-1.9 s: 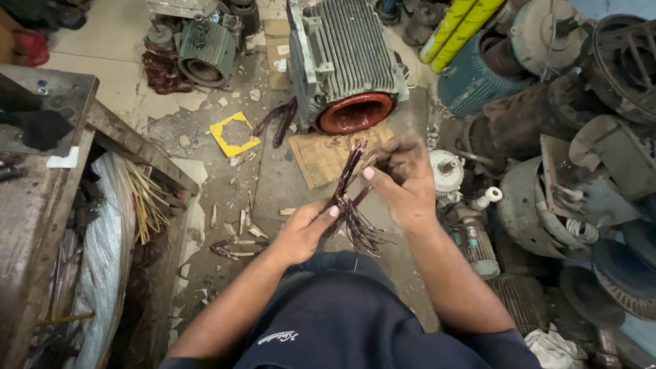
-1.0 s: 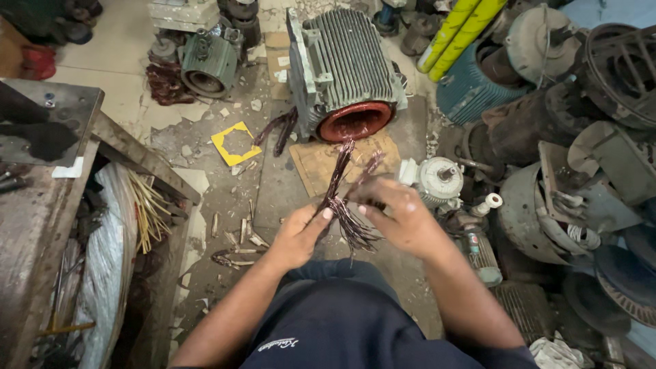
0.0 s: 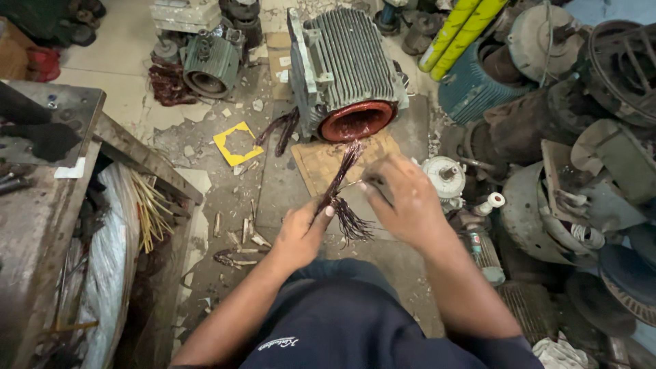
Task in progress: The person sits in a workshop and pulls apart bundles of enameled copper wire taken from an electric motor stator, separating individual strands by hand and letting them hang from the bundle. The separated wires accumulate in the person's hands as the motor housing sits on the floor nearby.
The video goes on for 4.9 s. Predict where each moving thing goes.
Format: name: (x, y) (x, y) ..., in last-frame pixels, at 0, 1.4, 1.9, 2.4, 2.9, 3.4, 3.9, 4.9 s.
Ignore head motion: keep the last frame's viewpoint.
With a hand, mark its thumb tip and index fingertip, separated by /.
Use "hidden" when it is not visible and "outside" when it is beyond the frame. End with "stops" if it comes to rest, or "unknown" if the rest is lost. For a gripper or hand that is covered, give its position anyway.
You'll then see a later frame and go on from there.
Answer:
bundle of enameled copper wire: (332, 201) (342, 215) (338, 208) (341, 203) (355, 201) (368, 196) (362, 209) (334, 214)
left hand: (330, 209)/(332, 200) (335, 223)/(346, 229) (329, 218)/(341, 226) (333, 210)/(342, 218) (346, 211)/(354, 226) (363, 205)/(373, 210) (351, 219)/(357, 228) (323, 222)/(331, 228)
right hand: (363, 186)/(366, 175) (375, 174)/(381, 148) (381, 178)/(389, 166) (383, 249)/(381, 242) (402, 236)/(400, 229) (417, 167)/(424, 141) (406, 193)/(414, 184) (384, 189)/(390, 180)

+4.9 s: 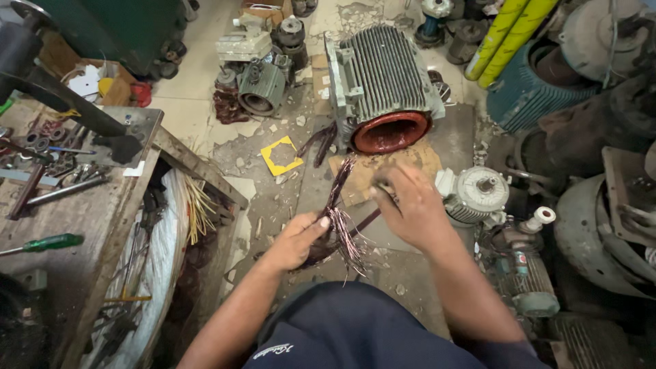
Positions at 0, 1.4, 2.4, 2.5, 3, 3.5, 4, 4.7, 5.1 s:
bundle of enameled copper wire: (332, 213) (350, 211) (349, 212) (351, 217) (355, 227) (354, 225) (343, 207) (345, 214) (349, 222)
left hand: (326, 222)/(336, 229) (346, 217)/(349, 228) (350, 218)/(339, 222) (351, 224)/(340, 227) (349, 236)/(350, 238) (348, 233)/(352, 238) (337, 215)/(347, 220) (341, 221)/(343, 233) (343, 230)/(348, 243)
right hand: (373, 189)/(378, 181) (380, 191)/(385, 171) (390, 214)/(380, 201) (395, 213)/(380, 199) (388, 200)/(398, 168) (392, 199)/(406, 182) (396, 236)/(400, 231) (404, 194)/(410, 166) (380, 193)/(385, 164)

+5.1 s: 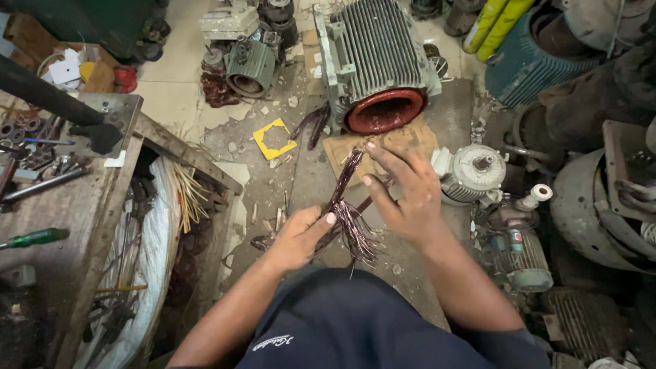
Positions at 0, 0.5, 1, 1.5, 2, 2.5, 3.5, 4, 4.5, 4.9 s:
bundle of enameled copper wire: (338, 208) (338, 203) (332, 204) (339, 205) (340, 202) (323, 187) (301, 193) (302, 196) (302, 184) (297, 184)
left hand: (333, 216)/(339, 228) (333, 211)/(326, 227) (326, 213)/(338, 218) (335, 212)/(340, 224) (334, 211)/(329, 225) (321, 198)/(320, 209) (294, 200)/(299, 205) (296, 205)/(292, 212) (294, 194)/(294, 202) (290, 193)/(293, 202)
right hand: (368, 178)/(372, 147) (378, 197)/(382, 185) (384, 224)/(383, 212) (361, 183)/(365, 147) (368, 183)/(376, 167) (363, 189)/(349, 171) (345, 188)/(350, 158) (327, 181)/(335, 168) (335, 204)/(326, 189) (330, 202)/(328, 183)

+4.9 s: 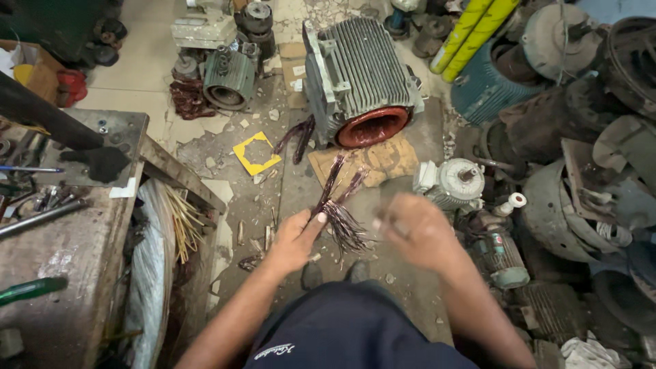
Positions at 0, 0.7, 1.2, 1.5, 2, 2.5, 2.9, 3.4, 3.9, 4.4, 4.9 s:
bundle of enameled copper wire: (327, 207) (322, 195) (320, 191) (324, 191) (326, 199) (333, 216) (335, 216) (335, 211) stops
left hand: (323, 217)/(322, 225) (316, 205)/(315, 211) (316, 200)/(311, 206) (321, 200)/(318, 210) (322, 209)/(319, 213) (327, 226)/(321, 232) (330, 225)/(331, 228) (330, 220)/(328, 222) (335, 222)/(334, 220) (328, 220)/(321, 235) (332, 218)/(334, 216)
right hand: (377, 226)/(374, 206) (359, 192)/(348, 179) (350, 215)/(351, 200) (343, 172)/(349, 135) (352, 179)/(361, 159) (361, 183)/(364, 176) (364, 183)/(370, 165) (367, 189)/(375, 177) (379, 197)/(372, 189) (374, 234)/(371, 223) (364, 183)/(368, 155)

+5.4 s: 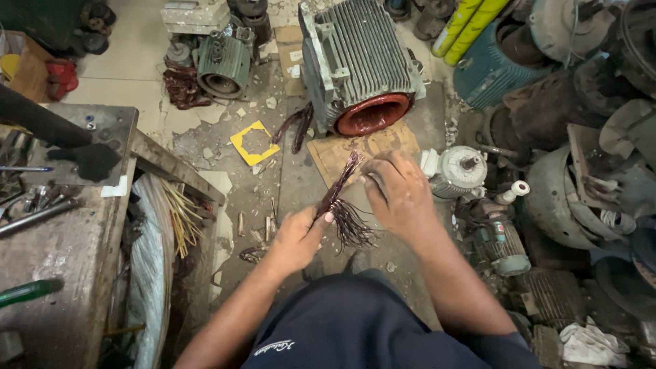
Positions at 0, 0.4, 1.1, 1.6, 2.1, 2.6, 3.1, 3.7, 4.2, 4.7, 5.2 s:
bundle of enameled copper wire: (333, 206) (327, 202) (332, 206) (337, 207) (343, 209) (344, 209) (344, 208) (343, 204) (346, 194) (382, 202) (393, 211)
left hand: (330, 214)/(331, 212) (323, 213)/(322, 214) (327, 215)/(322, 229) (332, 216)/(327, 226) (339, 218)/(329, 230) (337, 220)/(331, 232) (341, 218)/(334, 225) (340, 214)/(336, 215) (343, 204)/(337, 215) (373, 214)/(373, 214) (383, 221)/(383, 219)
right hand: (366, 181)/(367, 169) (371, 186)/(371, 179) (369, 189)/(377, 171) (377, 188)/(389, 181) (378, 190)/(396, 176) (373, 197)/(380, 180) (378, 197)/(384, 176) (384, 231)/(375, 212) (385, 224)/(382, 193) (405, 171)/(410, 137) (427, 198)/(429, 184)

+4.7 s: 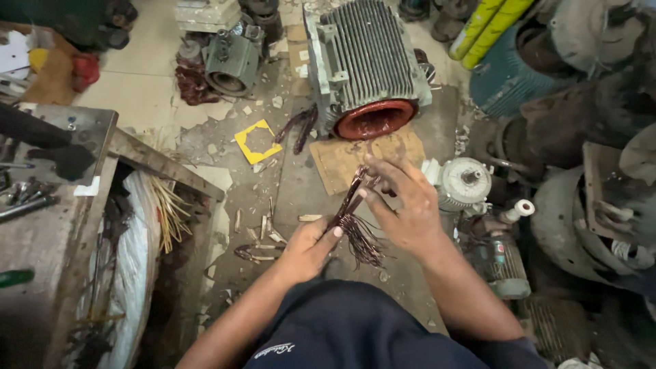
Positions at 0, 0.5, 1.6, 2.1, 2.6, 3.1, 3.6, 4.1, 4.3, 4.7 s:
bundle of enameled copper wire: (344, 219) (354, 230) (356, 229) (357, 230) (355, 227) (353, 228) (350, 226) (350, 227) (349, 228) (358, 238)
left hand: (340, 229)/(344, 228) (348, 238)/(352, 234) (351, 239)/(350, 238) (353, 239)/(353, 236) (351, 237)/(343, 242) (347, 234)/(340, 245) (348, 232)/(338, 244) (346, 236)/(347, 239) (346, 237)/(349, 242) (348, 245)/(358, 259)
right hand: (363, 191)/(369, 157) (384, 221)/(385, 208) (398, 232)/(401, 210) (405, 257)/(395, 246) (413, 216)/(421, 185) (396, 221)/(392, 209) (400, 227)/(401, 201) (384, 229)/(391, 186) (387, 223)/(396, 196) (398, 220)/(414, 203)

